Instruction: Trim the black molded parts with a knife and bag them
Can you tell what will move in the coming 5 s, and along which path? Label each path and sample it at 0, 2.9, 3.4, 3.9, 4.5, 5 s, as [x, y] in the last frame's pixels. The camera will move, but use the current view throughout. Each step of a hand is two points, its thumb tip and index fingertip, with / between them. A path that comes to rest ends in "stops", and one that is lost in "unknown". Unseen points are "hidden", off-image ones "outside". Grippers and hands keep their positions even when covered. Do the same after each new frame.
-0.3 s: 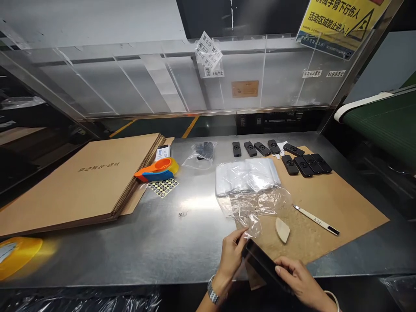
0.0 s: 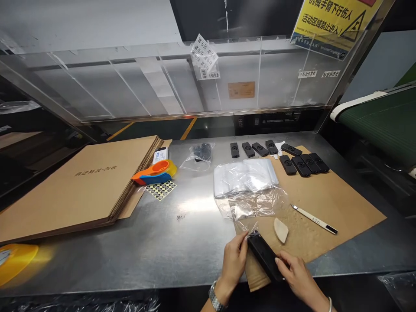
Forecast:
black molded housing: hidden hidden hidden [303, 192] [251, 246] [254, 259]
beige wedge-shaped pad: [281, 230] [281, 230] [281, 230] [281, 230] [282, 229] [269, 255]

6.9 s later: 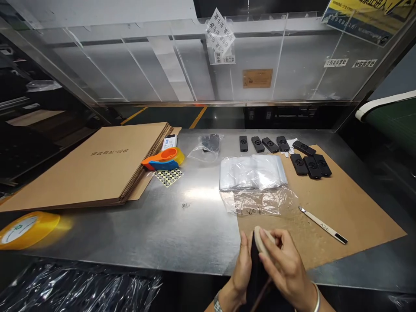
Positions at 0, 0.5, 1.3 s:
black molded housing: [257, 270] [246, 249] [270, 269]
beige wedge-shaped pad: [261, 242] [274, 258] [288, 226]
left hand: [247, 233]/[270, 239] [241, 222]/[252, 231] [275, 265]/[264, 236]
right hand: [267, 253]/[261, 228] [277, 265]/[269, 247] [281, 252]/[275, 246]

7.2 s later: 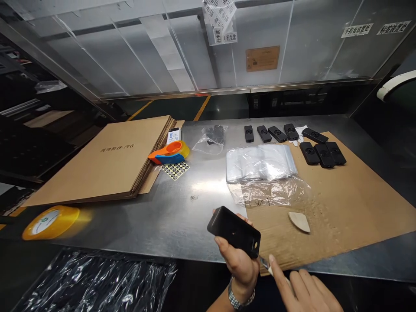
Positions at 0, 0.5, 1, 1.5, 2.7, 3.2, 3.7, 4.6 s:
black molded housing: [234, 231] [239, 230] [241, 232] [243, 232] hidden [270, 237] [280, 249] [287, 275]
cream-handled utility knife: [268, 268] [283, 255] [280, 258] [280, 258] [283, 259] [292, 257] [284, 254] [300, 235]
left hand: [214, 236]/[217, 213] [221, 220]/[245, 216] [223, 222]/[248, 219] [226, 224]/[249, 219] unknown
right hand: [292, 275]/[274, 252] [295, 268]/[280, 243] [290, 268]/[279, 244] [290, 268]/[281, 245] [285, 261]/[288, 284] [285, 263]/[292, 273] [276, 261]/[288, 263] [291, 238]/[292, 247]

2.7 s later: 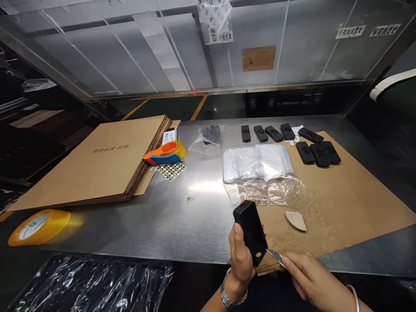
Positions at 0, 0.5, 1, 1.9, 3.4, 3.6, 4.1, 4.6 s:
black molded housing: hidden [266, 237] [276, 248] [283, 274] [282, 272] [280, 271] [274, 263] [280, 272]
cream-handled utility knife: [280, 258] [288, 257] [280, 253] [296, 234] [311, 233] [312, 237] [298, 261] [316, 239]
right hand: [281, 261]/[284, 283] [281, 262]/[288, 272] [272, 261]/[284, 263] [287, 237]/[288, 246] [296, 232]/[292, 238] [298, 236]/[291, 233] [284, 270]/[284, 247] [300, 232]/[295, 231]

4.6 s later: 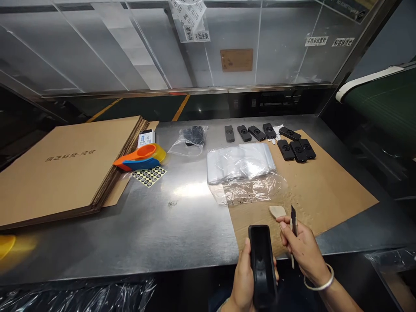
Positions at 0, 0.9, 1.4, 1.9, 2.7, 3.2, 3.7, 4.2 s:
black molded housing: [263, 264] [265, 259] [263, 255] [266, 257] [259, 239] [261, 252] [262, 253] [264, 257]
cream-handled utility knife: [294, 228] [297, 238] [292, 243] [288, 241] [290, 258] [270, 245] stops
left hand: [247, 236]/[275, 261] [255, 257]/[274, 245] [257, 264]/[266, 238] [258, 264]/[272, 243] [243, 232]/[239, 219] [252, 243]/[245, 225] [255, 244]/[247, 225] [256, 246]/[251, 228]
right hand: [279, 223]/[276, 223] [279, 237]/[274, 236] [275, 250]/[268, 235] [273, 244]/[269, 236] [286, 261]/[277, 235] [273, 250]/[264, 237] [273, 248]/[264, 237] [272, 249]/[262, 233]

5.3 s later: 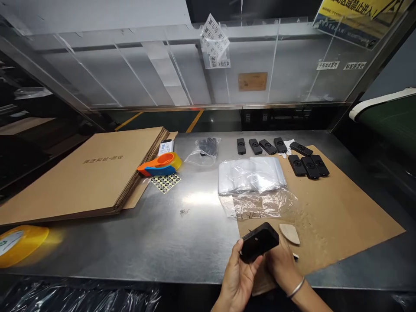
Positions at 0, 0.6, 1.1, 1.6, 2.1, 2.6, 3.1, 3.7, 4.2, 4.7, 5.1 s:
black molded housing: [259, 242] [270, 252] [270, 260] [266, 240] [270, 228] stops
cream-handled utility knife: [294, 256] [280, 242] stops
clear plastic bag: hidden hidden hidden [267, 203] [259, 196] [260, 200] [267, 213] [254, 213] [265, 235] [260, 232] [240, 221]
left hand: [245, 240]/[245, 239] [259, 250]/[272, 256] [259, 249]/[266, 251] [263, 238]/[256, 221] [266, 239]/[258, 217] [267, 199]/[264, 193] unknown
right hand: [271, 247]/[262, 244] [277, 233]/[270, 227] [274, 243]/[265, 233] [273, 206]/[267, 205] [267, 191]/[264, 195] [267, 192]/[266, 199] [275, 216]/[271, 212] [280, 212]/[279, 215] [275, 225]/[275, 228] [274, 227]/[271, 230] [278, 225]/[277, 226]

